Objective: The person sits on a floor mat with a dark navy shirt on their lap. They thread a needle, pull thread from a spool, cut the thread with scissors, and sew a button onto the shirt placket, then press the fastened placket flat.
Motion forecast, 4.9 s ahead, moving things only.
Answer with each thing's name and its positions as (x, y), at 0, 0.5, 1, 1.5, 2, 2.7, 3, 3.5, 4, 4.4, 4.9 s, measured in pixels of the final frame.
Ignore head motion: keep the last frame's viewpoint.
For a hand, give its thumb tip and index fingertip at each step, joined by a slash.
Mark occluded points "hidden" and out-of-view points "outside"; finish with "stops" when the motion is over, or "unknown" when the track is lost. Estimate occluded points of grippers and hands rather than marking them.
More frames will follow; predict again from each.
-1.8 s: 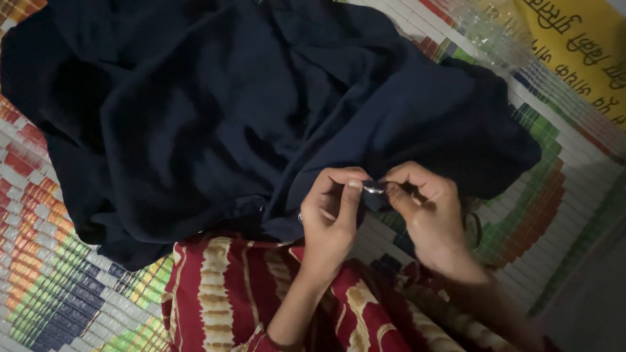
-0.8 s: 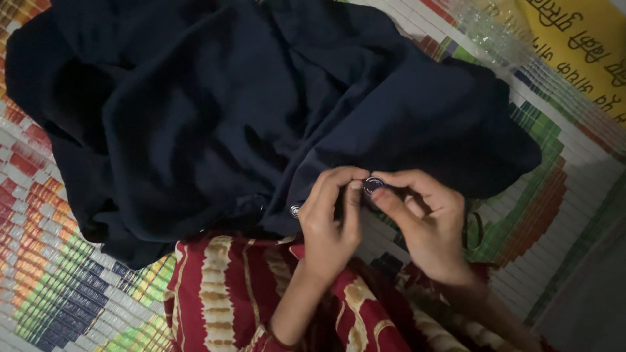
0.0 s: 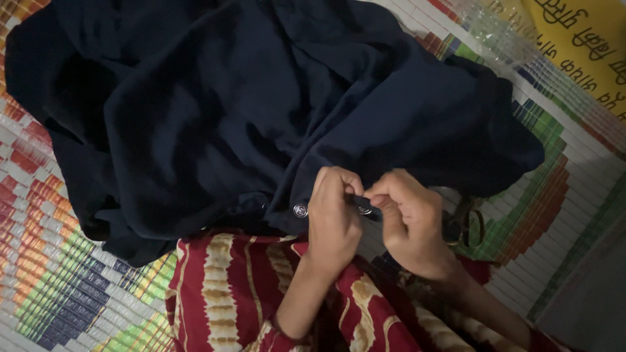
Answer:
left hand: (345, 202)/(356, 188) (343, 181)/(357, 182) (375, 185)/(375, 167) (366, 178)/(372, 168) (354, 174)/(370, 180) (356, 176)/(360, 169) (371, 182)/(364, 172) (359, 175)/(359, 175) (361, 171)/(356, 176) (354, 169)/(356, 177) (370, 171)/(362, 167)
right hand: (379, 193)/(374, 197) (361, 213)/(368, 189) (385, 182)/(385, 182) (390, 184)/(390, 178) (380, 187)/(384, 192) (369, 185)/(377, 174) (374, 186)/(379, 176) (372, 190)/(374, 178) (374, 184)/(377, 176) (373, 183)/(375, 174) (381, 177)/(382, 168)

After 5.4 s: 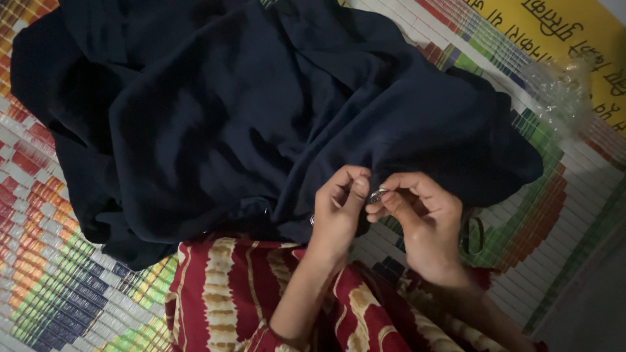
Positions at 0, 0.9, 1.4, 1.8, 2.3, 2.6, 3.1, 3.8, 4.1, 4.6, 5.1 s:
dark navy button-up shirt: (260, 125) (262, 125) (253, 131) (243, 130) (252, 128) (250, 128) (250, 129) (244, 129) (245, 127) (244, 129) (238, 129)
left hand: (365, 176)/(373, 180) (323, 175)/(333, 177) (176, 178)/(158, 155) (254, 195)/(259, 169) (246, 173)/(237, 161) (267, 167)/(250, 163) (262, 159)/(253, 177) (276, 168)/(267, 182) (246, 155)/(241, 180) (257, 167)/(243, 154) (325, 173)/(338, 152)
right hand: (384, 191)/(381, 185) (463, 152)/(453, 142) (485, 147)/(484, 135) (339, 249)/(326, 227) (452, 154)/(443, 155) (511, 66)/(519, 69) (318, 208)/(342, 169) (343, 187)/(349, 168) (403, 173)/(393, 162) (388, 168)/(401, 147) (350, 176)/(355, 168)

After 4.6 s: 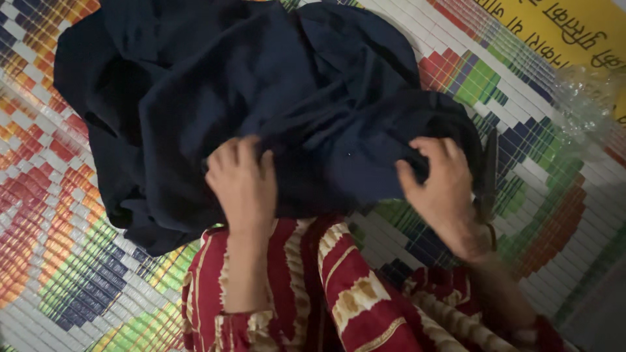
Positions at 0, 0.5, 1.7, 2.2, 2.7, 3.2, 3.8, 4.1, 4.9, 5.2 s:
dark navy button-up shirt: (256, 117) (250, 118) (243, 121) stops
left hand: (267, 156)/(254, 142) (334, 165)/(348, 144) (363, 163)/(373, 156) (376, 177)/(376, 155) (360, 163)/(363, 167) (362, 166)/(363, 172) (365, 176)/(372, 173) (365, 173)/(369, 173) (349, 178)/(333, 174) (284, 167)/(281, 146)
right hand: (399, 161)/(413, 140) (359, 168)/(364, 160) (373, 175)/(378, 167) (381, 169)/(385, 156) (384, 168)/(380, 163) (392, 169)/(391, 168) (385, 166)/(387, 164) (377, 164)/(381, 160) (448, 100)/(440, 105) (406, 132)/(418, 118)

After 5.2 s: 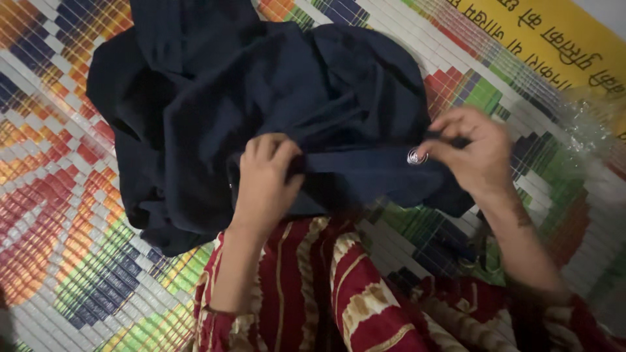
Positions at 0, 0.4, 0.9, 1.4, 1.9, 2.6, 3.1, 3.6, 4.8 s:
dark navy button-up shirt: (266, 127) (268, 126) (282, 117) (301, 97) (263, 114) (248, 117) (247, 113) (261, 114) (264, 118)
left hand: (299, 172)/(298, 152) (277, 157)/(262, 131) (174, 161)/(189, 167) (134, 145)/(136, 145) (130, 185)/(112, 169) (268, 163)/(270, 157) (368, 160)/(369, 145) (397, 171)/(402, 177) (416, 201)/(405, 181)
right hand: (417, 142)/(429, 129) (387, 200)/(418, 148) (547, 122)/(559, 90) (552, 124)/(546, 104) (484, 138)/(472, 125) (413, 149)/(424, 129) (411, 186)/(416, 168) (417, 194)/(415, 166) (450, 172)/(462, 142)

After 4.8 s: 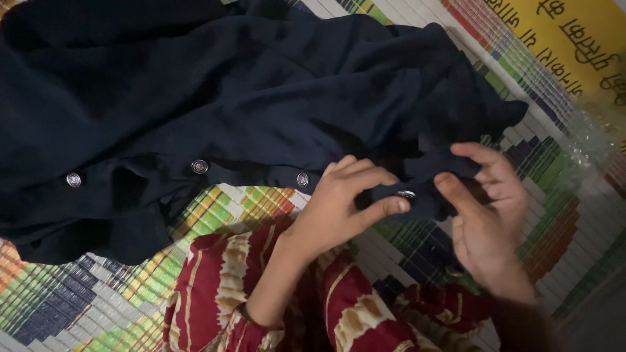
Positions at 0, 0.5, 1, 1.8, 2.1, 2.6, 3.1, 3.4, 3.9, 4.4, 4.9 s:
dark navy button-up shirt: (235, 112) (247, 124) (247, 125) (249, 120) (257, 117) (260, 121) (259, 122) (272, 126) (262, 122) stops
left hand: (404, 210)/(393, 186) (326, 187)/(324, 159) (328, 171)/(317, 173) (341, 198)/(326, 182) (298, 174)/(294, 148) (281, 140)/(274, 144) (268, 173)/(261, 149) (232, 232)/(212, 205) (329, 165)/(328, 134) (312, 157)/(308, 123) (232, 158)/(236, 138)
right hand: (440, 178)/(454, 146) (548, 139)/(553, 138) (535, 149)/(537, 143) (372, 172)/(371, 173) (448, 150)/(448, 162) (468, 136)/(478, 161) (466, 154)/(475, 144) (522, 160)/(521, 156) (378, 169)/(375, 142) (443, 143)/(445, 117) (357, 170)/(363, 149)

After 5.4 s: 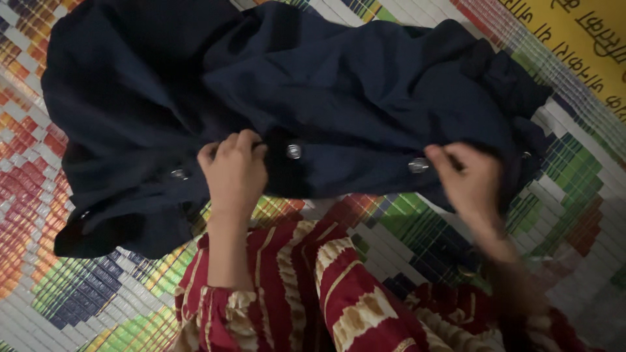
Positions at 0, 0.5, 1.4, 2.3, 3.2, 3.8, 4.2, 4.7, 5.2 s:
dark navy button-up shirt: (279, 115) (279, 114) (284, 120) (288, 118) (286, 118) (295, 114) (301, 112) stops
left hand: (261, 145)/(257, 142) (305, 141)/(290, 153) (301, 184)/(290, 170) (274, 161)/(273, 149) (313, 175)/(292, 145) (284, 170)/(273, 150) (280, 164)/(266, 156) (344, 170)/(336, 160) (257, 179)/(260, 167)
right hand: (432, 153)/(434, 158) (506, 130)/(512, 127) (420, 146)/(417, 158) (493, 140)/(492, 157) (356, 165)/(364, 165) (511, 157)/(503, 177) (528, 148)/(537, 160) (415, 163)/(420, 144) (449, 155)/(449, 148)

